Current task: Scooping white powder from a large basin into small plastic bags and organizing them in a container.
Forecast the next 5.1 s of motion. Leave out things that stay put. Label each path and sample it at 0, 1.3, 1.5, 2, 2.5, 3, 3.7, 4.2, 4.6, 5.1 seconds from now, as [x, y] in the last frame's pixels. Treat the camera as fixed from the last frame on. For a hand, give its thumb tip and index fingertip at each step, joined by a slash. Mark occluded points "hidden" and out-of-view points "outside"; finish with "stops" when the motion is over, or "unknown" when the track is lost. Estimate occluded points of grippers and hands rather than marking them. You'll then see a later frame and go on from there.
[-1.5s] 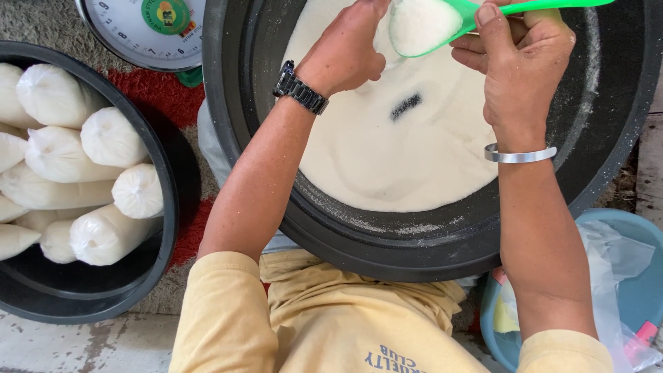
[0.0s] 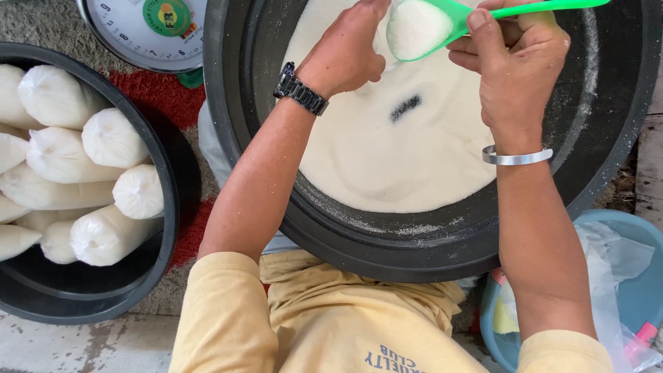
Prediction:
green plastic scoop: [459, 17] [458, 17] [457, 18] [458, 16] [451, 19] [455, 18] [449, 18] [451, 17] [444, 21] [480, 7]
right hand: [475, 15]/[479, 10] [469, 19]/[477, 9] [470, 19]/[477, 9] [476, 15]/[479, 8] [462, 22]/[472, 11] [468, 17]/[476, 8] [458, 23]/[472, 10] [461, 22]/[474, 8] [446, 29]/[462, 15] [496, 6]/outside

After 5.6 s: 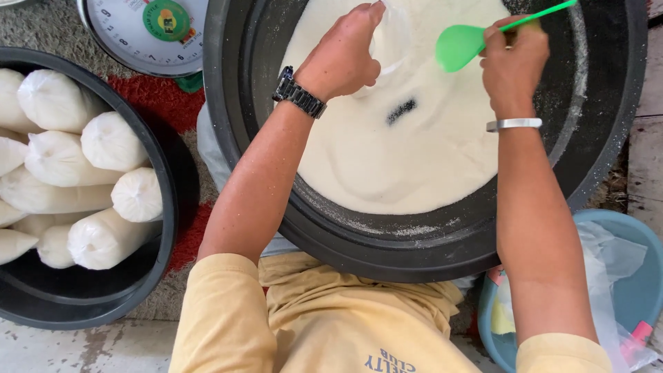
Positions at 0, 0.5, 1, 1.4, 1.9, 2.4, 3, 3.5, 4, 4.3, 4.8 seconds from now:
green plastic scoop: [479, 38] [406, 96] [387, 116] [432, 83] [453, 27] [446, 32] [445, 28] stops
small clear plastic bag of white powder: [388, 44] [389, 46] [389, 44] [386, 45] [379, 51] stops
left hand: [364, 68]/[379, 5] [366, 70]/[374, 35] [361, 62]/[379, 24] [362, 70]/[376, 8] stops
right hand: [492, 35]/[493, 28] [412, 89]/[411, 87] [386, 116]/[387, 117] [443, 71]/[439, 67] [473, 19]/[472, 15] [457, 25]/[456, 20] [455, 25]/[456, 18] [456, 24]/[456, 17] [463, 22]/[465, 16] stops

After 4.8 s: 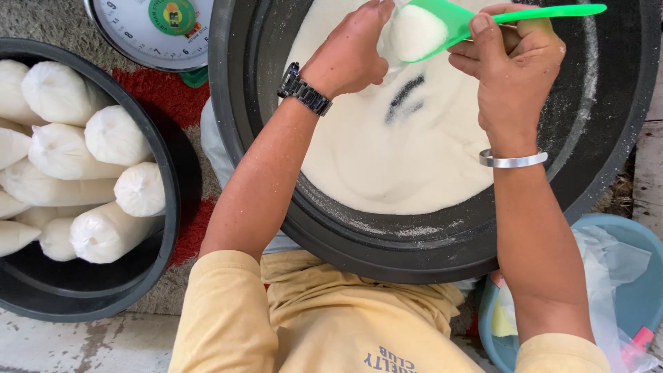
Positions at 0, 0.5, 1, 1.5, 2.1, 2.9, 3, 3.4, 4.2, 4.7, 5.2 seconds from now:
green plastic scoop: [462, 23] [457, 23] [457, 22] [457, 22] [476, 13] [424, 94] [396, 117] [404, 115] [467, 27] [465, 27] [459, 28]
small clear plastic bag of white powder: [387, 50] [389, 51] [390, 50] [391, 49] [394, 50] [400, 47] [401, 45] [399, 46] [388, 53] stops
left hand: [372, 70]/[390, 6] [372, 70]/[393, 7] [373, 68]/[392, 4] [372, 70]/[390, 3] [369, 65]/[391, 24] [375, 59]/[392, 7] [374, 59]/[391, 8] stops
right hand: [476, 21]/[479, 14] [470, 23]/[479, 14] [470, 23]/[480, 14] [470, 23]/[481, 13] [488, 17]/[502, 3] [431, 87]/[432, 85] [401, 115]/[401, 116] [409, 107]/[405, 103] [479, 22]/[484, 15] [476, 23]/[481, 16] [472, 24]/[478, 18]

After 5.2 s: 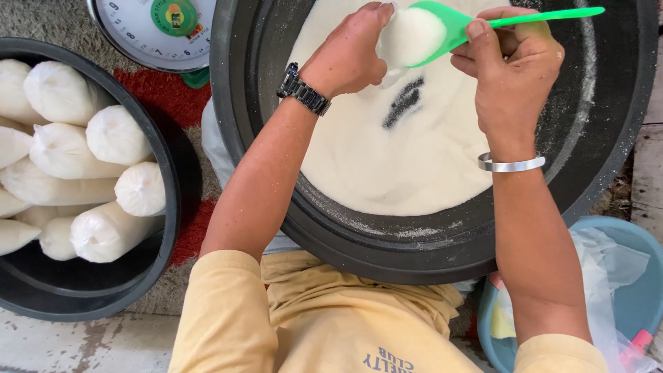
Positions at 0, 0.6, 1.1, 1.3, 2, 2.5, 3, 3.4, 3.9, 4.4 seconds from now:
green plastic scoop: [460, 29] [459, 26] [455, 24] [453, 25] [444, 12] stops
small clear plastic bag of white powder: [390, 55] [390, 53] [392, 52] [394, 52] [430, 46] [432, 65] [461, 52] [463, 42] [465, 53] [451, 76]
left hand: [371, 71]/[388, 9] [371, 69]/[389, 6] [370, 71]/[389, 8] [370, 69]/[391, 9] [396, 68]/[425, 40] [391, 56]/[412, 66] [413, 55]/[425, 46] [458, 76]/outside [443, 52]/[455, 48] [437, 75]/[455, 69]
right hand: [472, 25]/[479, 19] [473, 26]/[481, 16] [465, 26]/[479, 15] [458, 33]/[468, 20] [428, 67]/[449, 11] [467, 48]/[453, 45] [513, 36]/[496, 35] [514, 37]/[497, 30] [518, 32]/[509, 26] [413, 95]/[424, 43]

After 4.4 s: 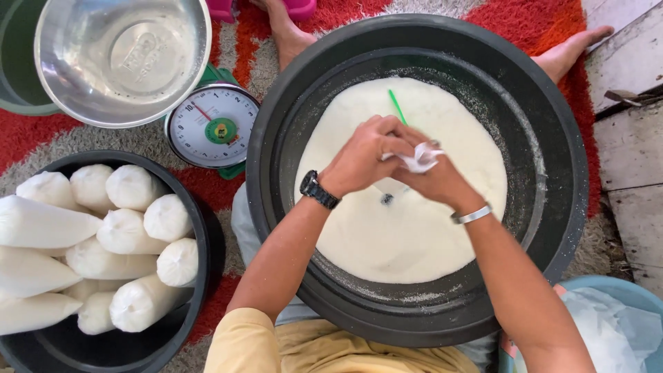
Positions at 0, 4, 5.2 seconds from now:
small clear plastic bag of white powder: [412, 161] [450, 116] [440, 137]
left hand: [403, 160]/[414, 156] [379, 151]/[378, 144] [379, 162]/[378, 159]
right hand: [389, 174]/[392, 140] [519, 97]/[531, 102] [455, 128]/[459, 128]

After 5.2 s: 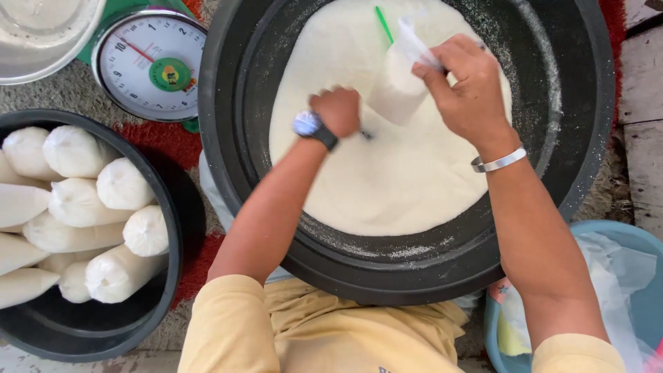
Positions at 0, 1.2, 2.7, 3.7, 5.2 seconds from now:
small clear plastic bag of white powder: [400, 81] [374, 114] [401, 116] [377, 111] [383, 117]
left hand: [345, 111]/[345, 107] [353, 93]/[355, 96] [389, 110]/[407, 44] [354, 106]/[361, 87] [377, 94]/[383, 101]
right hand: [418, 68]/[422, 68] [409, 109]/[414, 106] [401, 93]/[405, 94] [407, 93]/[406, 94] [400, 95]/[399, 102]

